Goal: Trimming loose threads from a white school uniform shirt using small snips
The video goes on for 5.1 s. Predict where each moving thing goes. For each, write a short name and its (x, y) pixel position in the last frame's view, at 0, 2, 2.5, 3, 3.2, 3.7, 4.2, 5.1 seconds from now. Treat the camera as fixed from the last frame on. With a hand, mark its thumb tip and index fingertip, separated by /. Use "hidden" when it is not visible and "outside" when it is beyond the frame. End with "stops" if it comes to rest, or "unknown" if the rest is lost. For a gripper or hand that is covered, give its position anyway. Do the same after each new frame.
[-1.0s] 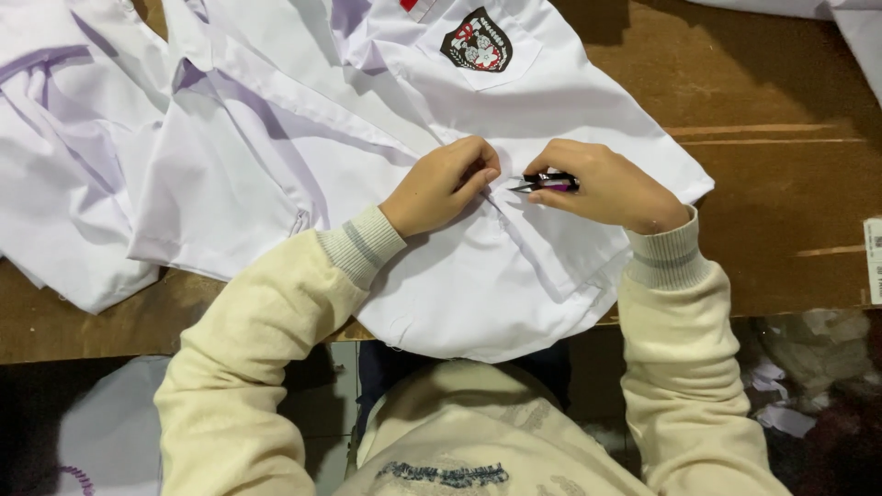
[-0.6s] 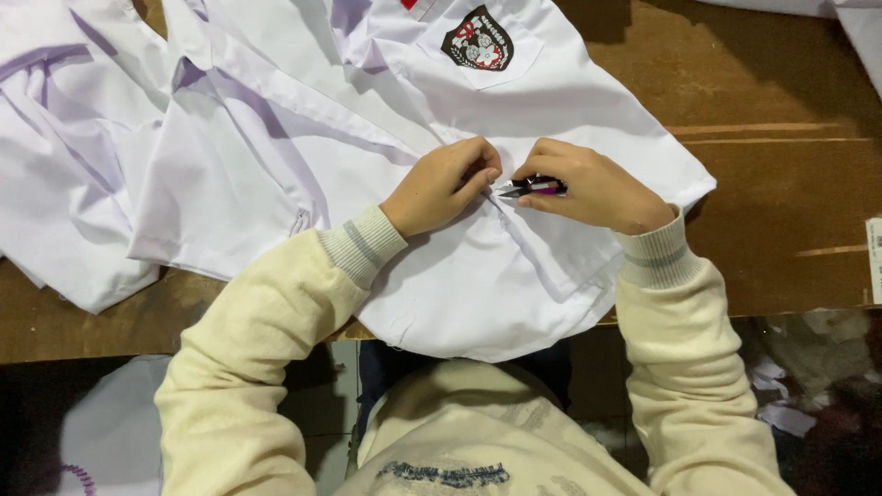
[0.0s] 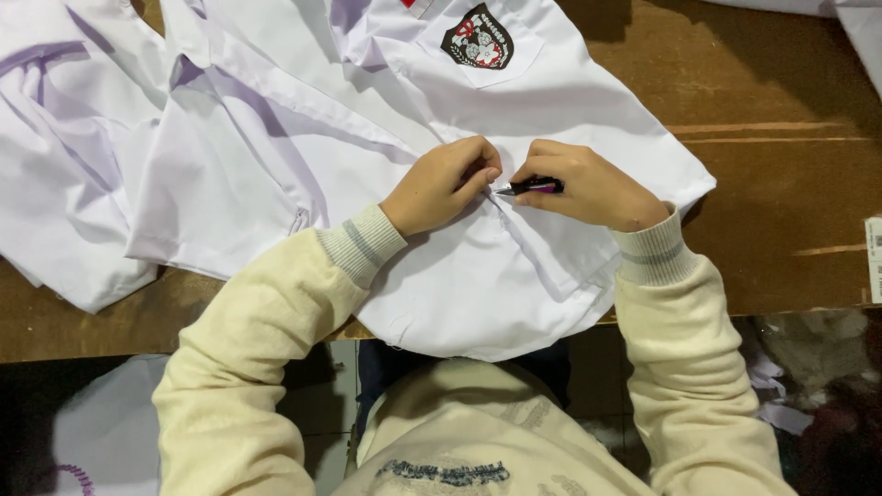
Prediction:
black and magenta thread snips: (532, 186) (577, 153) (599, 115) (627, 116) (630, 151) (565, 294) (569, 307) (578, 329)
left hand: (497, 171)/(493, 171) outside unknown
right hand: (519, 201)/(521, 186) (556, 165)/(562, 148) (583, 114)/(585, 104) (588, 119)/(601, 114) (590, 151)/(600, 162) (561, 293)/(564, 282) (574, 298)/(563, 283) (593, 315)/(571, 304)

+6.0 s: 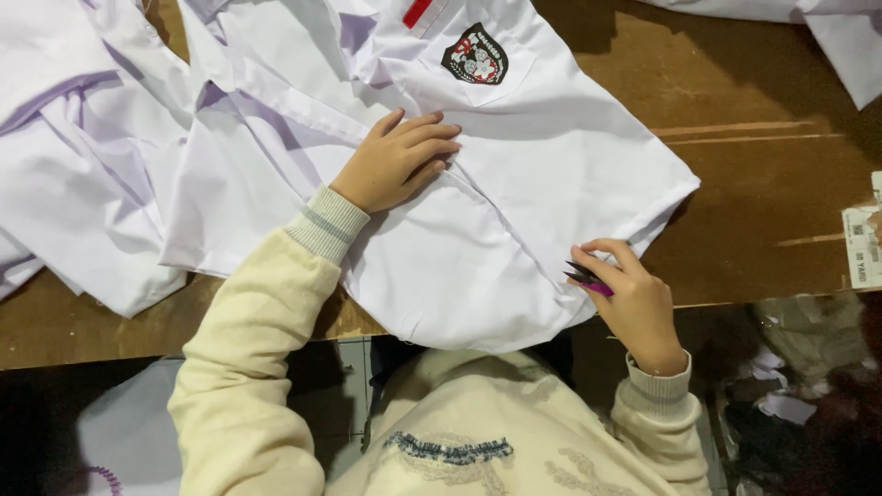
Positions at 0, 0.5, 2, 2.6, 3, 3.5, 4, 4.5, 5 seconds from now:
black and magenta thread snips: (590, 280) (618, 275) (661, 235) (656, 239) (653, 238) (653, 238) (654, 240) (689, 208) (537, 177)
left hand: (448, 163)/(456, 149) (430, 141)/(435, 132) (412, 102)/(405, 115) (494, 163)/(493, 151) (502, 165)/(496, 159) (495, 149)/(494, 146) (502, 160)/(497, 149) (495, 153)/(486, 155) (498, 147)/(492, 147)
right hand: (576, 280)/(574, 256) (581, 270)/(601, 266) (640, 227)/(638, 233) (630, 228)/(638, 230) (627, 227)/(638, 229) (629, 227)/(637, 229) (630, 228)/(638, 229) (662, 206)/(707, 169) (523, 183)/(535, 165)

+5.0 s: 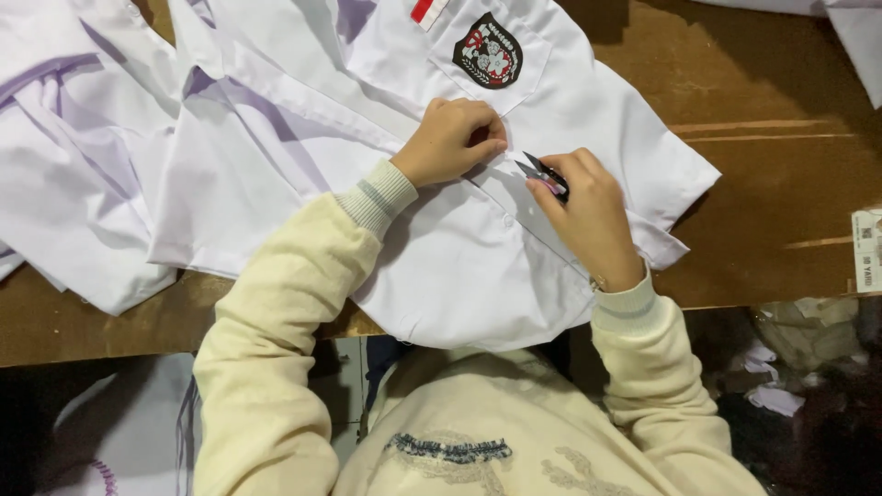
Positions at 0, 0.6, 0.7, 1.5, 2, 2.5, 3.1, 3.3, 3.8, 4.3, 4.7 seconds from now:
black and magenta thread snips: (544, 176) (536, 171) (535, 171) (531, 172) (533, 173) (708, 150) (731, 161) (724, 161) (707, 162) (724, 166) (592, 187)
left hand: (504, 144)/(498, 144) (505, 150)/(496, 143) (503, 154)/(495, 145) (500, 157)/(493, 145) (499, 157)/(493, 147) (508, 166)/(512, 143) (573, 196)/(575, 182) (569, 198)/(573, 191) (577, 181)/(566, 191) (580, 161)/(579, 156) (602, 179)/(608, 153)
right hand: (529, 183)/(543, 163) (523, 172)/(532, 162) (521, 172)/(531, 162) (518, 173)/(529, 165) (521, 171)/(528, 166) (741, 132)/(705, 109) (778, 146)/(746, 125) (764, 145)/(733, 124) (739, 138)/(715, 128) (768, 151)/(728, 122) (600, 173)/(591, 153)

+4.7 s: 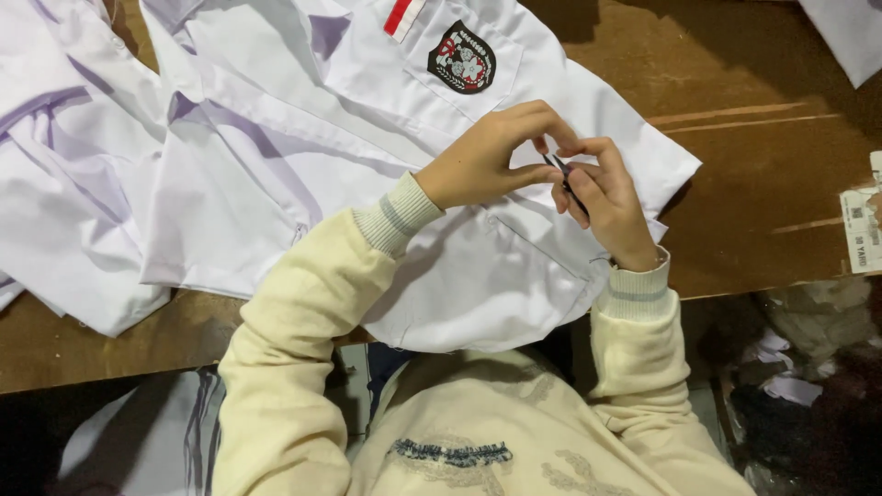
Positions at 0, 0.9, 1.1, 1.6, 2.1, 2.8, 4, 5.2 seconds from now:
black and magenta thread snips: (569, 185) (590, 186) (585, 192) (573, 197) (578, 188) (586, 190) (618, 175) (598, 199)
left hand: (571, 176)/(575, 150) (544, 203)/(544, 189) (537, 207)/(543, 185) (536, 208)/(542, 176) (550, 207)/(548, 174) (551, 205)/(548, 184) (544, 157)/(556, 140) (557, 202)/(550, 190)
right hand: (576, 170)/(566, 151) (566, 195)/(572, 182) (557, 205)/(562, 186) (554, 197)/(563, 190) (562, 188)/(572, 183) (562, 190)/(569, 185) (603, 167)/(591, 171) (581, 195)/(590, 185)

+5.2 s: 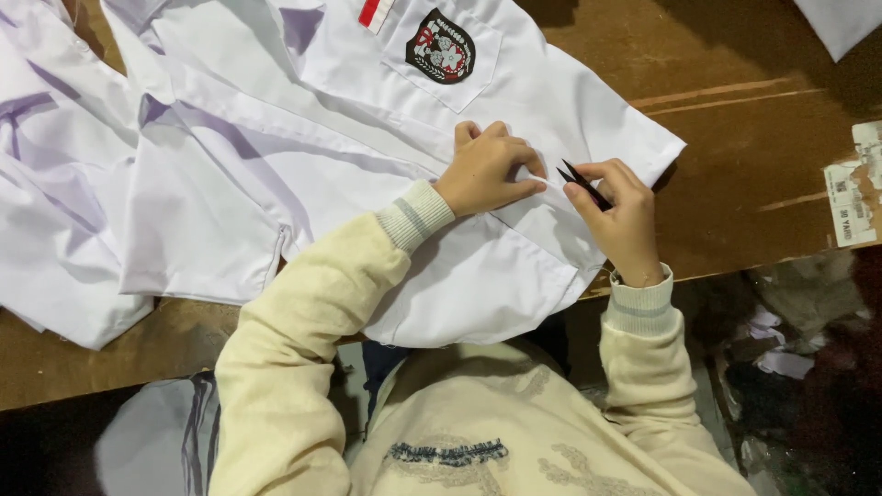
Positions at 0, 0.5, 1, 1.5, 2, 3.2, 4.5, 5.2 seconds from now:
black and magenta thread snips: (586, 186) (576, 195) (573, 196) (572, 196) (580, 193) (571, 189) (568, 190) (576, 185)
left hand: (545, 192)/(538, 180) (540, 188)/(535, 176) (543, 190)/(536, 177) (545, 192)/(536, 177) (544, 192)/(535, 176) (541, 176)/(536, 161) stops
right hand: (569, 183)/(578, 172) (561, 191)/(564, 183) (558, 192)/(563, 186) (556, 191)/(562, 187) (567, 189)/(570, 183) (558, 182)/(563, 176) (556, 185)/(561, 179) (564, 182)/(572, 170)

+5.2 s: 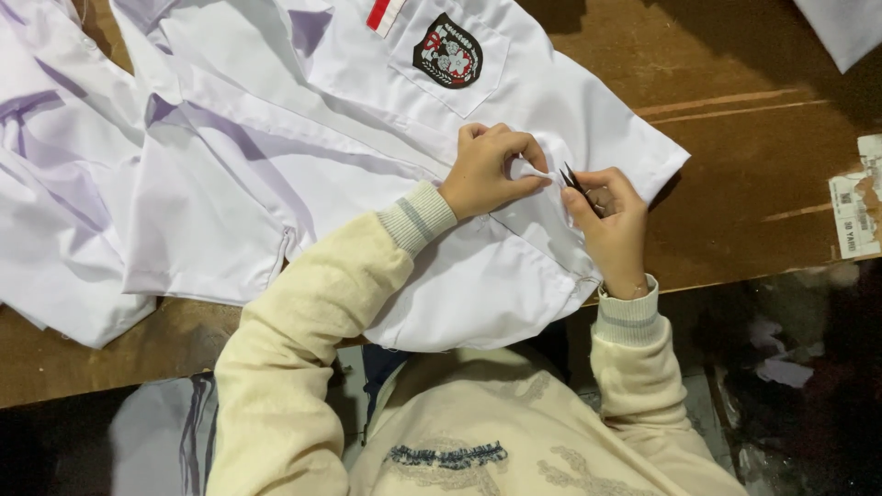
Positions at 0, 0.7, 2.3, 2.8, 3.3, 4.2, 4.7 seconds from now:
black and magenta thread snips: (580, 190) (626, 217) (696, 162) (835, 120) (809, 115) (619, 219) (640, 219)
white uniform shirt with crest and flag patch: (400, 168) (402, 170) (410, 165) (454, 116) (467, 128) (462, 136) (473, 129)
left hand: (544, 183)/(541, 167) (514, 175)/(518, 152) unknown
right hand: (568, 187)/(576, 175) (589, 217)/(616, 208) (665, 161)/(685, 162) (793, 99)/(812, 105) (794, 100)/(802, 84) (598, 226)/(615, 218) (618, 220)/(635, 215)

